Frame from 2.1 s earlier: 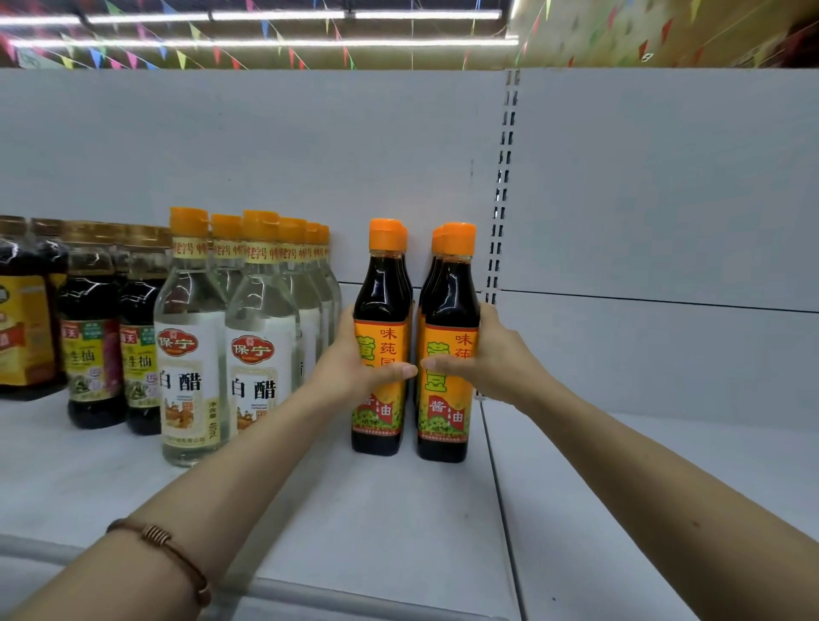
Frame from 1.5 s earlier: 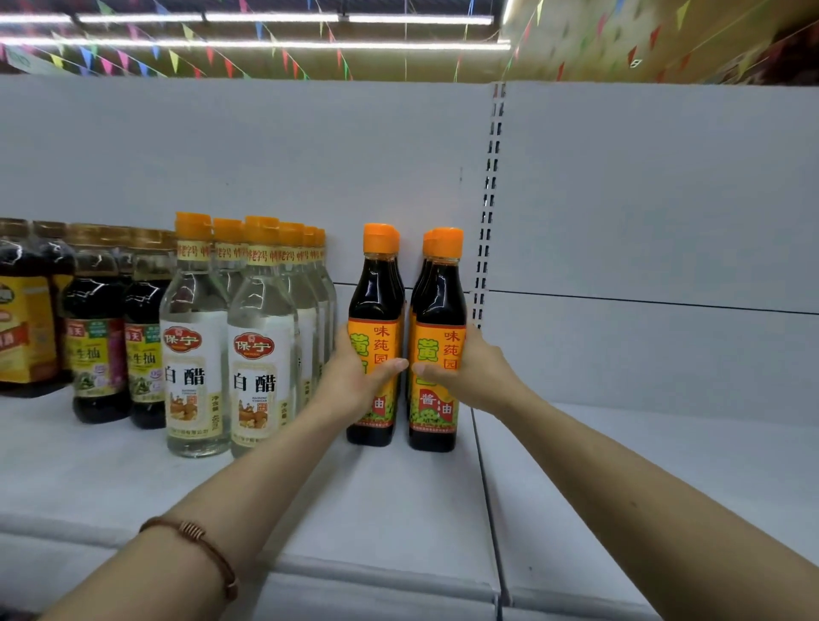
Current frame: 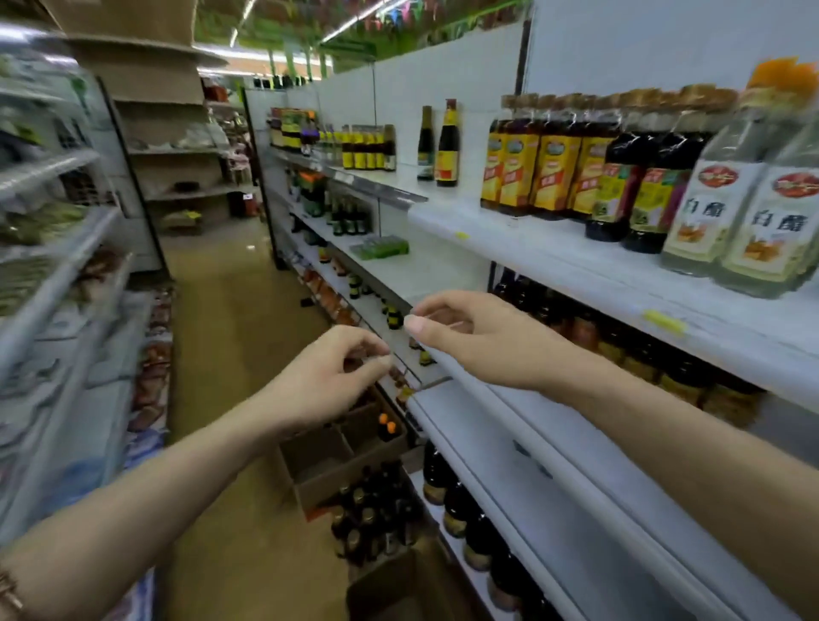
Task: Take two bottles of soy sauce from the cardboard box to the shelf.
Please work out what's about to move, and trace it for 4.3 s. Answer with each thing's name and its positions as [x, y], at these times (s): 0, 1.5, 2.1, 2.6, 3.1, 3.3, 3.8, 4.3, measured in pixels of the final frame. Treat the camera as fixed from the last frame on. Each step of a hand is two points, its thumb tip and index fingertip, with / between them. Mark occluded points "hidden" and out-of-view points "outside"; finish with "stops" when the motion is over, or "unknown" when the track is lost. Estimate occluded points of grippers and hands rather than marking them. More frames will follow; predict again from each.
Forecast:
orange-capped soy sauce bottle: [383, 426] [383, 426] [383, 426] [383, 426] [381, 429] [378, 428] [371, 426] [356, 392]
orange-capped soy sauce bottle: [392, 433] [392, 433] [392, 433] [392, 433] [388, 433] [385, 436] [386, 436] [370, 397]
left hand: [395, 356]/[398, 352] [334, 289]/[337, 292] [358, 343]/[364, 344] [371, 401]/[383, 398] [378, 432]/[389, 426] [378, 436]/[384, 427] [379, 428]/[383, 427] [370, 390]/[368, 393]
right hand: [401, 312]/[403, 310] [340, 274]/[353, 277] [369, 327]/[380, 332] [381, 395]/[390, 395] [383, 434]/[395, 427] [379, 434]/[390, 431] [381, 429]/[390, 433] [371, 391]/[371, 393]

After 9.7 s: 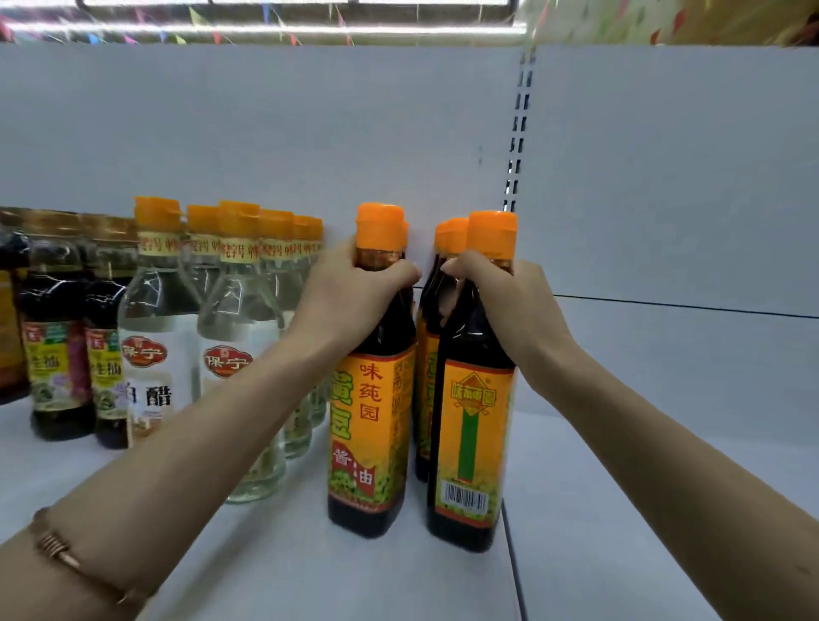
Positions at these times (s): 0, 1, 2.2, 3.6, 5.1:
orange-capped soy sauce bottle: [372, 371] [359, 381] [353, 369] hidden hidden
orange-capped soy sauce bottle: [475, 382] [465, 395] [454, 376] hidden hidden
left hand: [417, 260]/[392, 271] [403, 481]/[356, 366] [410, 471]/[377, 402] unknown
right hand: [448, 258]/[453, 295] [421, 407]/[464, 281] [409, 426]/[501, 316] unknown

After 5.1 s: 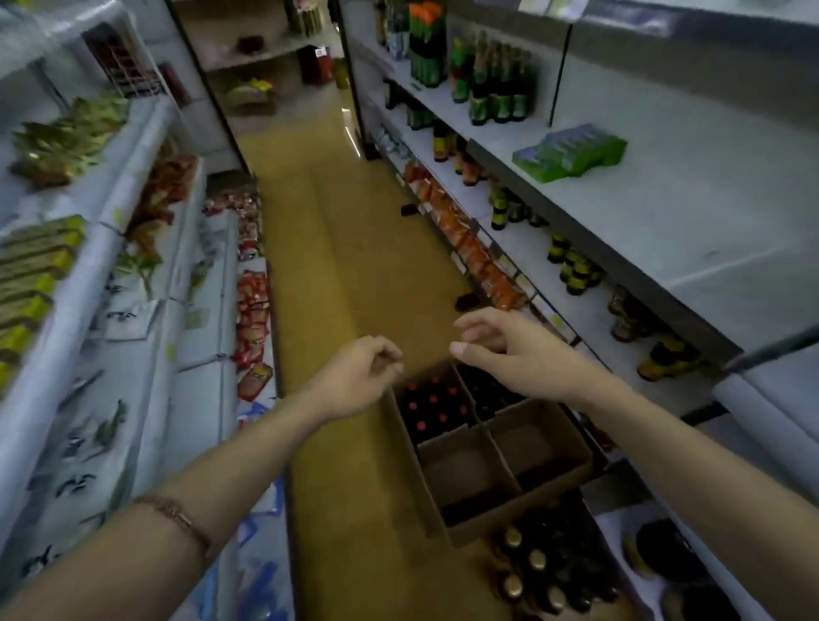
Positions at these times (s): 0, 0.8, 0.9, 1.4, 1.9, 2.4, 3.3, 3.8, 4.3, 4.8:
red-capped, red-label soy sauce bottle: [421, 429] [421, 429] [421, 429] [421, 429] [420, 435] [424, 441] [422, 414] [452, 352] [477, 272] [567, 207]
red-capped, red-label soy sauce bottle: [443, 421] [443, 421] [443, 421] [443, 421] [442, 424] [443, 420] [456, 401] [492, 356] [533, 278] [673, 237]
left hand: [399, 366]/[397, 360] [407, 370]/[412, 364] [410, 379]/[416, 371] [420, 430]/[424, 414] [415, 435]/[428, 431] [428, 443]/[432, 431] [435, 411]/[430, 415] [475, 336]/[467, 347] [523, 261]/[506, 269] [680, 180]/[630, 174]
right hand: [448, 339]/[448, 321] [435, 345]/[443, 343] [436, 359]/[444, 356] [441, 417]/[450, 409] [443, 431]/[441, 421] [429, 422]/[438, 414] [450, 389]/[451, 395] [496, 326]/[492, 341] [546, 234]/[536, 250] [787, 99]/[736, 129]

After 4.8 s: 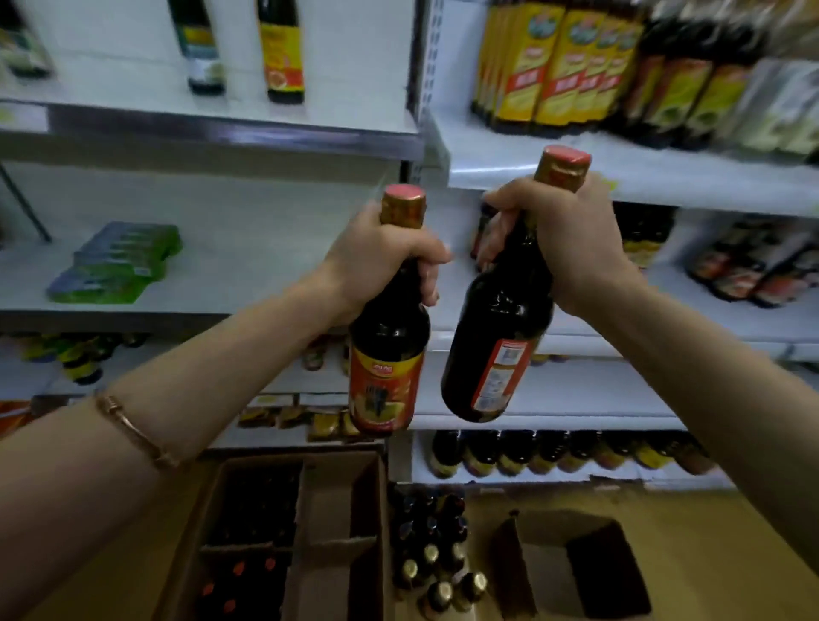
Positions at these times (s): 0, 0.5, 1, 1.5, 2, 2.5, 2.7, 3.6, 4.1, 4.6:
red-capped, red-label soy sauce bottle: [390, 320] outside outside outside outside outside outside outside outside outside
red-capped, red-label soy sauce bottle: [507, 297] outside outside outside outside outside outside outside outside outside
left hand: [448, 260]/[428, 273] outside outside outside outside outside outside outside outside outside
right hand: [481, 199]/[500, 226] outside outside outside outside outside outside outside outside outside

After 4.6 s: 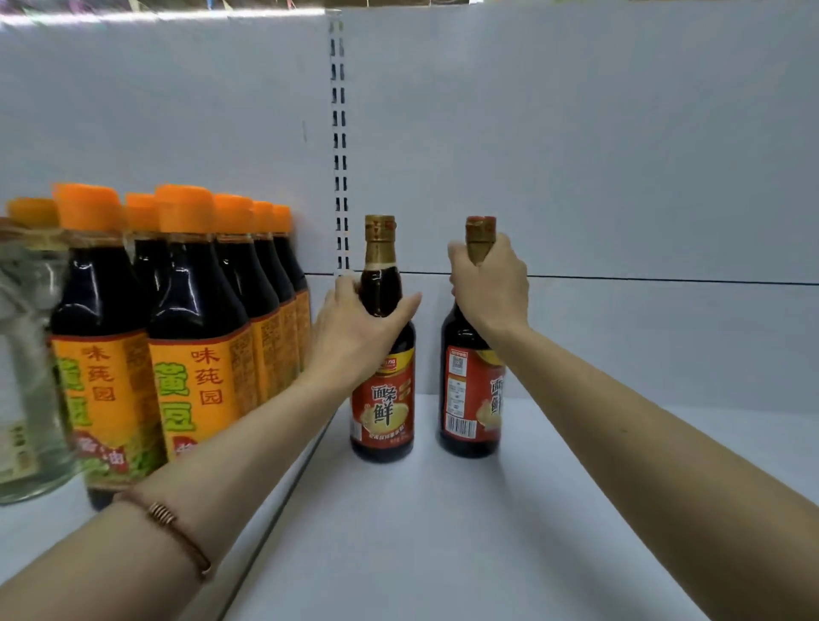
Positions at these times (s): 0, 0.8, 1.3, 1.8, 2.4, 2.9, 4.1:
red-capped, red-label soy sauce bottle: [383, 346] [364, 336] [352, 324] [351, 318] [349, 319] [375, 329] hidden
red-capped, red-label soy sauce bottle: [473, 343] [439, 336] [418, 324] [413, 321] [415, 321] [441, 319] hidden
left hand: [417, 294]/[377, 288] [390, 376]/[350, 340] [373, 368]/[330, 347] [370, 360]/[326, 338] [370, 384]/[329, 358] [390, 423]/[387, 404] unknown
right hand: [454, 237]/[461, 252] [411, 381]/[449, 316] [386, 362]/[430, 318] [383, 359]/[424, 323] [387, 358]/[430, 322] [391, 373]/[398, 345] unknown

